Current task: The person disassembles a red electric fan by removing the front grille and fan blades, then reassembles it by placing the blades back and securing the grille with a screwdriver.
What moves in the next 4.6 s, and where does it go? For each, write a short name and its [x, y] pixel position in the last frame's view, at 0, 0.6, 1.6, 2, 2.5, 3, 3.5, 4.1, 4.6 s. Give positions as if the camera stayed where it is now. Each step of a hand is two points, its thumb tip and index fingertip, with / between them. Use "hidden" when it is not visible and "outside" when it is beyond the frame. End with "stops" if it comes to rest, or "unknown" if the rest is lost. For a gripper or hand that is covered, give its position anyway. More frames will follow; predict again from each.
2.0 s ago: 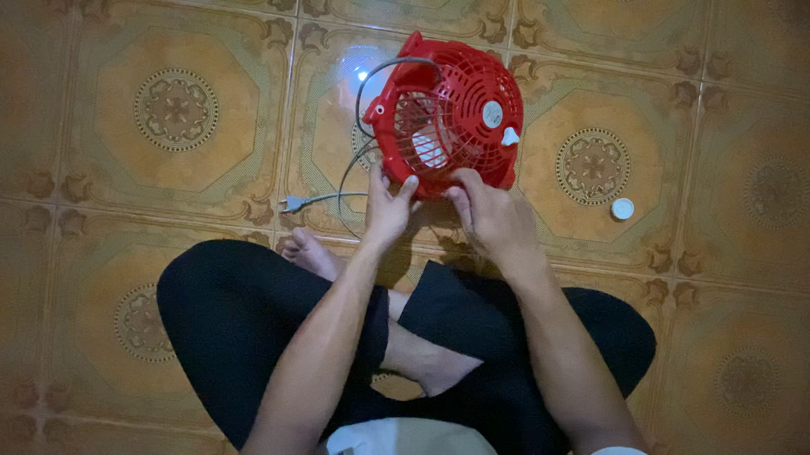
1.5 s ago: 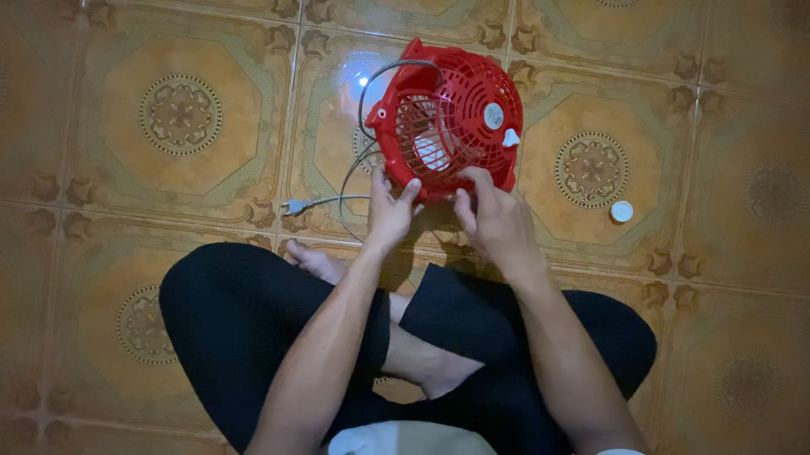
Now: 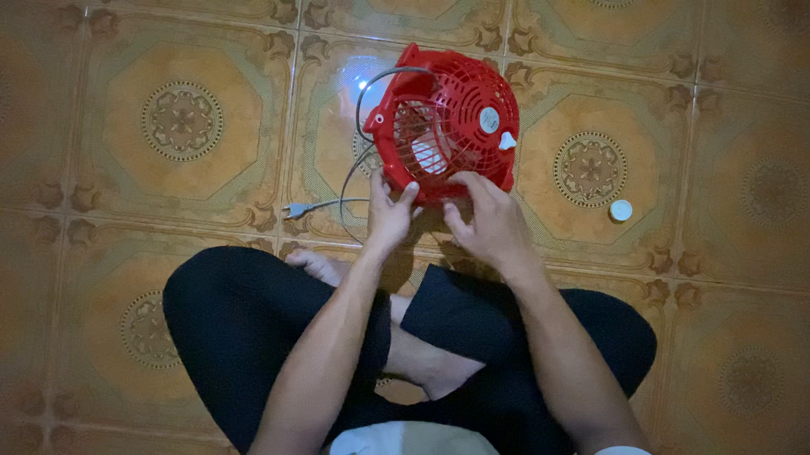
right hand: [448, 204]/[455, 176] [453, 198]/[458, 171] [443, 208]/[444, 179] [445, 206]/[445, 181] [443, 211]/[444, 181] [443, 203]/[455, 167] [448, 197]/[453, 169] [443, 214]/[450, 163] [433, 212]/[453, 166]

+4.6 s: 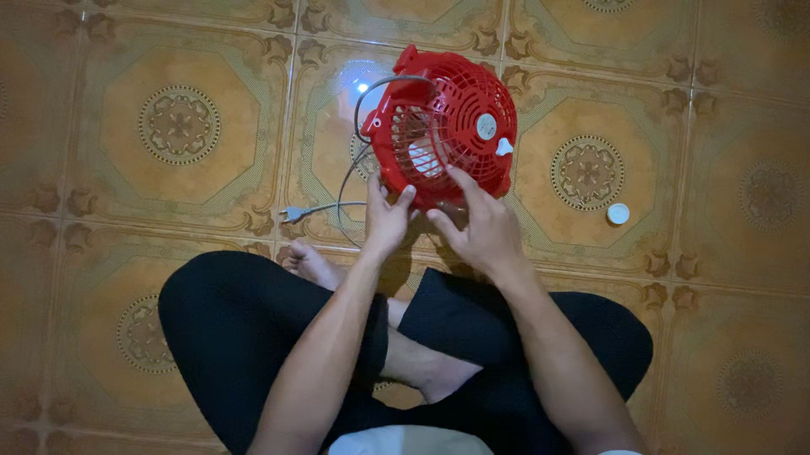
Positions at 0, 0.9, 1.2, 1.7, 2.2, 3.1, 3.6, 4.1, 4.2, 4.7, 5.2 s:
small screwdriver: hidden hidden hidden hidden hidden hidden hidden [442, 216] [447, 216] [496, 201] [522, 183]
left hand: [411, 188]/[392, 168] [411, 188]/[393, 169] [411, 189]/[391, 167] [411, 187]/[392, 166] [410, 190]/[389, 168] [408, 189]/[389, 168] [409, 190]/[388, 169] [407, 190]/[386, 168] [404, 191]/[379, 169] [395, 181]/[379, 158] [380, 171]/[372, 153]
right hand: [433, 215]/[452, 169] [439, 211]/[448, 175] [443, 218]/[441, 181] [436, 211]/[446, 178] [439, 209]/[441, 179] [433, 217]/[433, 178] [438, 222]/[434, 180] [439, 227]/[437, 197] [438, 218]/[439, 201] [501, 201]/[497, 194] [520, 176]/[520, 178]

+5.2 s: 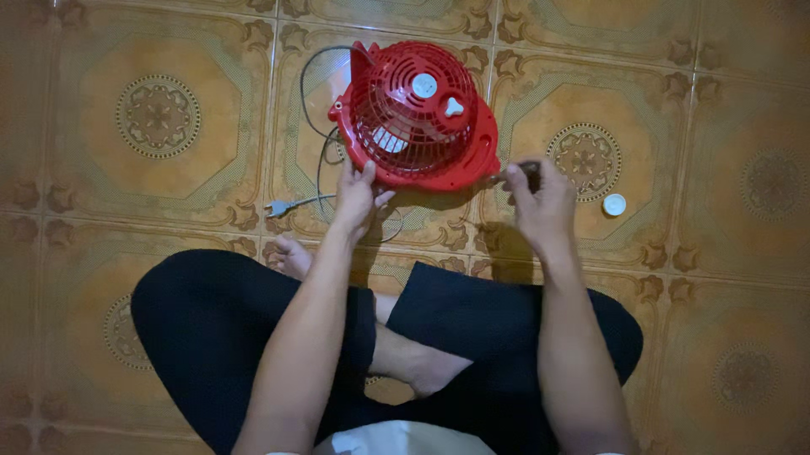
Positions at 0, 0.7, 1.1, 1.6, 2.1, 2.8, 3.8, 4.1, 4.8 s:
red electric fan: [416, 116] [414, 115] [410, 120] [410, 119] [411, 118] [407, 107] [415, 104] [408, 103] [381, 95]
small screwdriver: [513, 174] [476, 178] [467, 181] [463, 178] [488, 172] [530, 141] [515, 160] stops
left hand: [370, 163]/[363, 144] [377, 169]/[350, 176] [421, 190]/[412, 191] [423, 187]/[422, 191] [422, 188]/[419, 191] [427, 183]/[419, 192] [357, 147]/[370, 141] [363, 152]/[366, 152] [366, 139]/[349, 149]
right hand: [510, 167]/[510, 169] [456, 176]/[466, 171] [447, 180]/[458, 174] [444, 179]/[457, 172] [486, 163]/[487, 164] [517, 160]/[526, 165] [411, 192]/[409, 167] [402, 190]/[400, 161] [388, 181]/[392, 149]

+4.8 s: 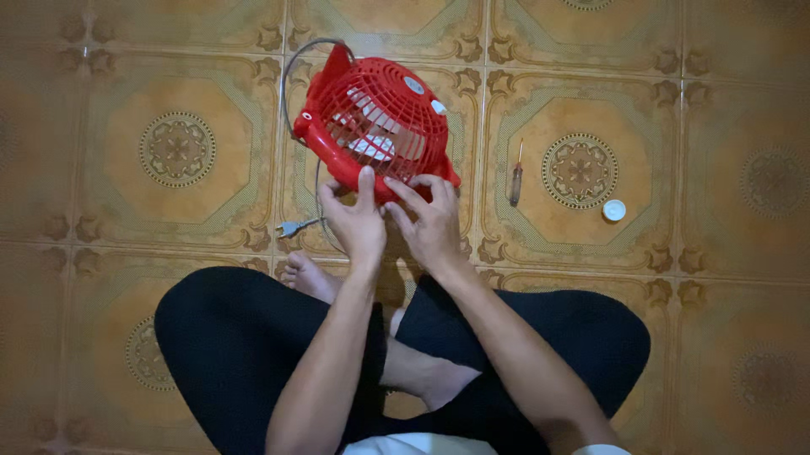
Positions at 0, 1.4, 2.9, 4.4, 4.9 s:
red electric fan: [376, 129] [411, 162] [399, 153] stops
left hand: [365, 171]/[350, 181] [473, 201]/[469, 178] [454, 213]/[482, 183] [463, 207]/[456, 176] [462, 205]/[449, 177]
right hand: [388, 210]/[389, 179] [470, 207]/[466, 193] [476, 201]/[467, 181] [462, 199]/[457, 195] [463, 199]/[460, 191]

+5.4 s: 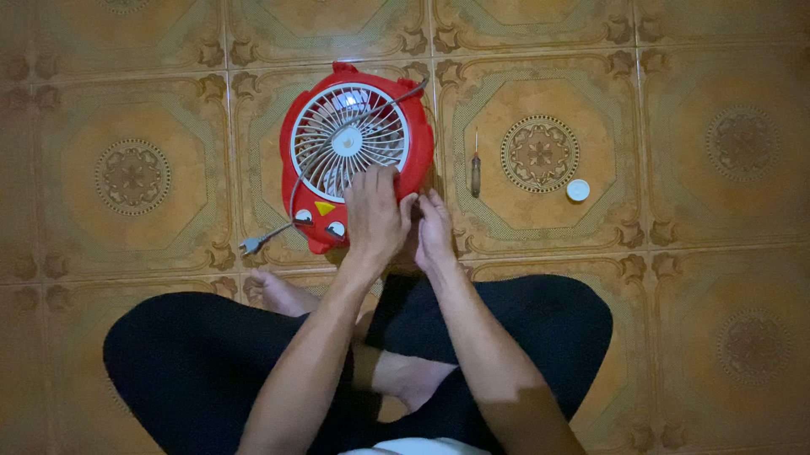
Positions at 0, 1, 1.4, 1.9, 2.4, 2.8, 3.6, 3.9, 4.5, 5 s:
red electric fan: [356, 153] [343, 138] [345, 144] [345, 144] [345, 144] [345, 144] [345, 144] [345, 144] [345, 144] [357, 149]
small screwdriver: [476, 167] [476, 167] [476, 167] [476, 167] [476, 167] [476, 167] [476, 167] [476, 167] [476, 167] [492, 178]
white bottle cap: [578, 190] [578, 190] [578, 190] [578, 190] [578, 190] [578, 190] [600, 190] [599, 194] [597, 201] [597, 201]
left hand: [414, 198]/[395, 171] [376, 217]/[372, 195] [382, 270]/[381, 264] [381, 276]/[388, 265] [383, 251]/[385, 248] [426, 228]/[432, 232] [564, 192]/[558, 188] [569, 192]/[565, 187] [468, 214]/[463, 203] [339, 225]/[341, 191]
right hand: [420, 194]/[413, 180] [399, 267]/[397, 257] [402, 264]/[404, 264] [395, 272]/[403, 265] [398, 244]/[394, 247] [434, 236]/[430, 226] [609, 191]/[608, 182] [603, 194]/[596, 184] [495, 189]/[519, 177] [492, 198]/[504, 188]

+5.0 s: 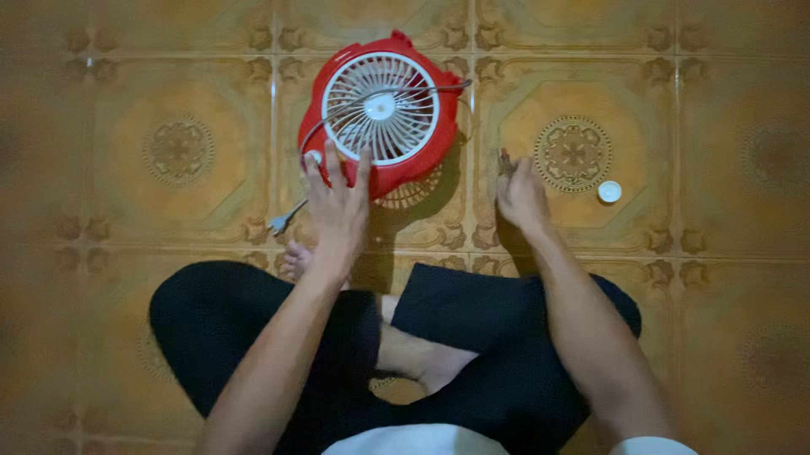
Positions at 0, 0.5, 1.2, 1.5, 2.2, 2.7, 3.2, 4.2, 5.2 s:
red electric fan: [380, 118] [378, 122] [408, 124] [415, 136] [440, 143] [453, 142] [454, 144] [448, 137] [453, 137]
small screwdriver: [505, 162] [489, 165] [480, 160] [479, 163] [434, 168] [410, 183] [400, 192] [415, 176] hidden
left hand: [358, 183]/[365, 148] [343, 184]/[347, 149] [363, 173]/[338, 151] [368, 177]/[366, 161] [396, 191]/[396, 179] [404, 197]/[404, 182] [406, 201]/[405, 182] [396, 185]/[389, 168] [399, 193]/[391, 170]
right hand: [504, 178]/[516, 169] [495, 178]/[494, 177] [473, 171]/[489, 163] [473, 171]/[481, 162] [413, 163]/[418, 154] [398, 178]/[400, 164] [389, 191]/[381, 164] [401, 174]/[401, 153] [380, 181]/[372, 162]

